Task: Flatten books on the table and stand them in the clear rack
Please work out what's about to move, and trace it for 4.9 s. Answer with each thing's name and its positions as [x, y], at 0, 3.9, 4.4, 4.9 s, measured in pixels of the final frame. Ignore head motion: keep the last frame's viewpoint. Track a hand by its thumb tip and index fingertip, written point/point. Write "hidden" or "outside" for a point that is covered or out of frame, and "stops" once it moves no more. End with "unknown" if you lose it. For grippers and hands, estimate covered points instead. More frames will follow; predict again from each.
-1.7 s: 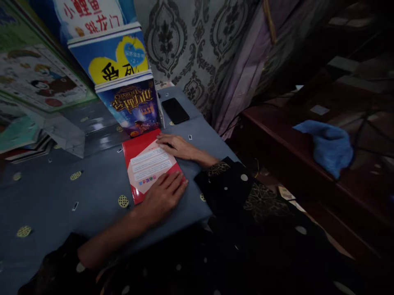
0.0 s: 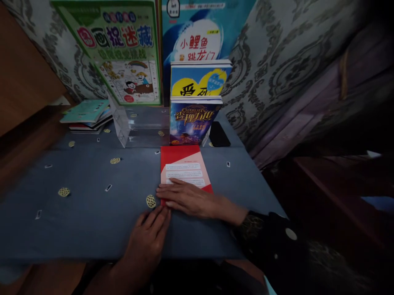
red picture puzzle book: [183, 175] [187, 182] [184, 199] [187, 201]
left hand: [161, 227]/[170, 213] [148, 163]/[143, 151] [158, 178]/[157, 169] [165, 177]/[165, 166]
right hand: [165, 204]/[154, 196] [206, 172]/[199, 164] [199, 186]/[193, 179] [199, 188]/[192, 182]

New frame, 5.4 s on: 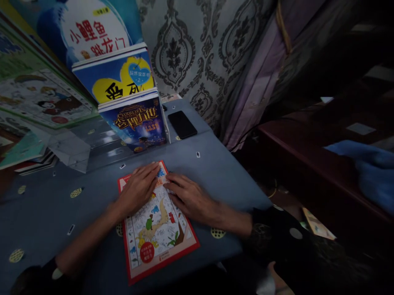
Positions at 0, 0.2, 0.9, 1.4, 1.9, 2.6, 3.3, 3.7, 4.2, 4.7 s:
left hand: [157, 179]/[164, 166] [160, 176]/[168, 164] [159, 175]/[167, 165] [154, 165]/[162, 156] [156, 173]/[165, 165] [163, 201]/[177, 192] [167, 234]/[184, 224] [164, 255]/[178, 231] [114, 290]/[133, 252] [114, 283]/[132, 253]
right hand: [169, 194]/[161, 188] [169, 194]/[161, 189] [191, 256]/[170, 221] [176, 239]/[162, 206] [176, 238]/[163, 205] [175, 238]/[167, 185] [179, 238]/[165, 198] [179, 225]/[164, 201] [173, 225]/[156, 212] [120, 213]/[111, 203]

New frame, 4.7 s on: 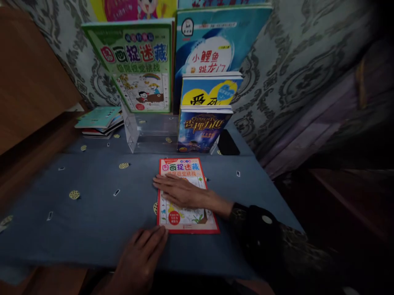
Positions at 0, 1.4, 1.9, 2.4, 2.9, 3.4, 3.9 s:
red picture puzzle book: [184, 193] [182, 196] [166, 181] [149, 166] [106, 37] [119, 40] [114, 37]
left hand: [151, 249]/[168, 232] [166, 153]/[180, 164] [160, 191]/[159, 159] [139, 175]/[136, 156] [95, 53]/[91, 36] unknown
right hand: [161, 195]/[153, 184] [194, 177]/[187, 172] [179, 188]/[185, 161] [169, 174]/[171, 157] [158, 58]/[157, 63] [162, 62]/[162, 65] [162, 58]/[162, 63]

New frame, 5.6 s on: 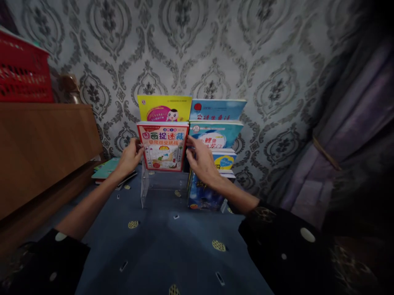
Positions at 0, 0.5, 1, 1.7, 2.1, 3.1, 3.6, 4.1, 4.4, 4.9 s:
left hand: [143, 148]/[142, 144] [146, 149]/[148, 141] [146, 148]/[148, 137] [146, 148]/[147, 139] [147, 148]/[147, 140] [142, 132]/[147, 117] [142, 132]/[146, 118] [142, 133]/[146, 117] [142, 134]/[147, 117] [140, 137]/[146, 119]
right hand: [188, 150]/[183, 134] [183, 153]/[181, 141] [182, 150]/[181, 139] [182, 150]/[178, 145] [180, 150]/[178, 147] [185, 146]/[180, 140] [191, 124]/[186, 120] [192, 128]/[186, 122] [191, 140]/[183, 128] [176, 195]/[168, 191]

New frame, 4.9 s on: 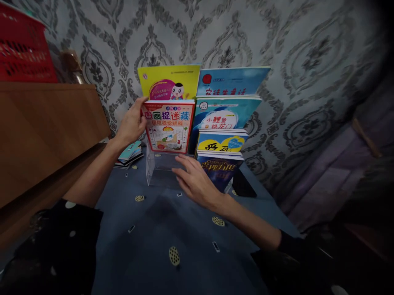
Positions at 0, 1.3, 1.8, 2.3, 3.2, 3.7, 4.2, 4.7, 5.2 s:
teal paperback book: [129, 150] [120, 152] [115, 185] [120, 190] [118, 212] [131, 232] [161, 240] [211, 248] [222, 247]
left hand: [143, 118]/[149, 97] [125, 165]/[124, 160] [129, 202]/[127, 197] [121, 172]/[120, 170] [120, 187]/[118, 184] [132, 200]/[128, 199] [157, 203]/[149, 205] [196, 208]/[189, 204] [196, 215]/[195, 203]
right hand: [179, 175]/[170, 171] [182, 220]/[174, 215] [182, 221]/[174, 215] [181, 221]/[173, 216] [180, 227]/[173, 222] [180, 237]/[173, 223] [193, 237]/[186, 221] [218, 229]/[211, 215] [229, 226]/[220, 214]

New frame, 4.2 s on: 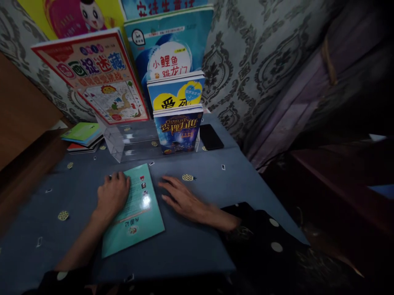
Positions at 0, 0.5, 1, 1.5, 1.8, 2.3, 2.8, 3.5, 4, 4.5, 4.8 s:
teal paperback book: [132, 208] [175, 201] [183, 198] stops
left hand: [128, 178]/[122, 181] [167, 171]/[162, 169] [168, 177]/[168, 167] [190, 174]/[192, 163] [193, 174]/[197, 163] [170, 179]/[171, 166] [176, 181]/[176, 165] [201, 202]/[207, 183] [209, 259]/[230, 237] [206, 249]/[220, 234] [202, 249]/[213, 239]
right hand: [162, 197]/[157, 185] [186, 184]/[180, 174] [196, 179]/[189, 170] [196, 179]/[189, 170] [196, 178]/[189, 168] [178, 176]/[176, 164] [191, 166]/[185, 157] [192, 162]/[186, 157] [190, 166]/[185, 158] [190, 179]/[186, 165] [194, 200]/[188, 181]

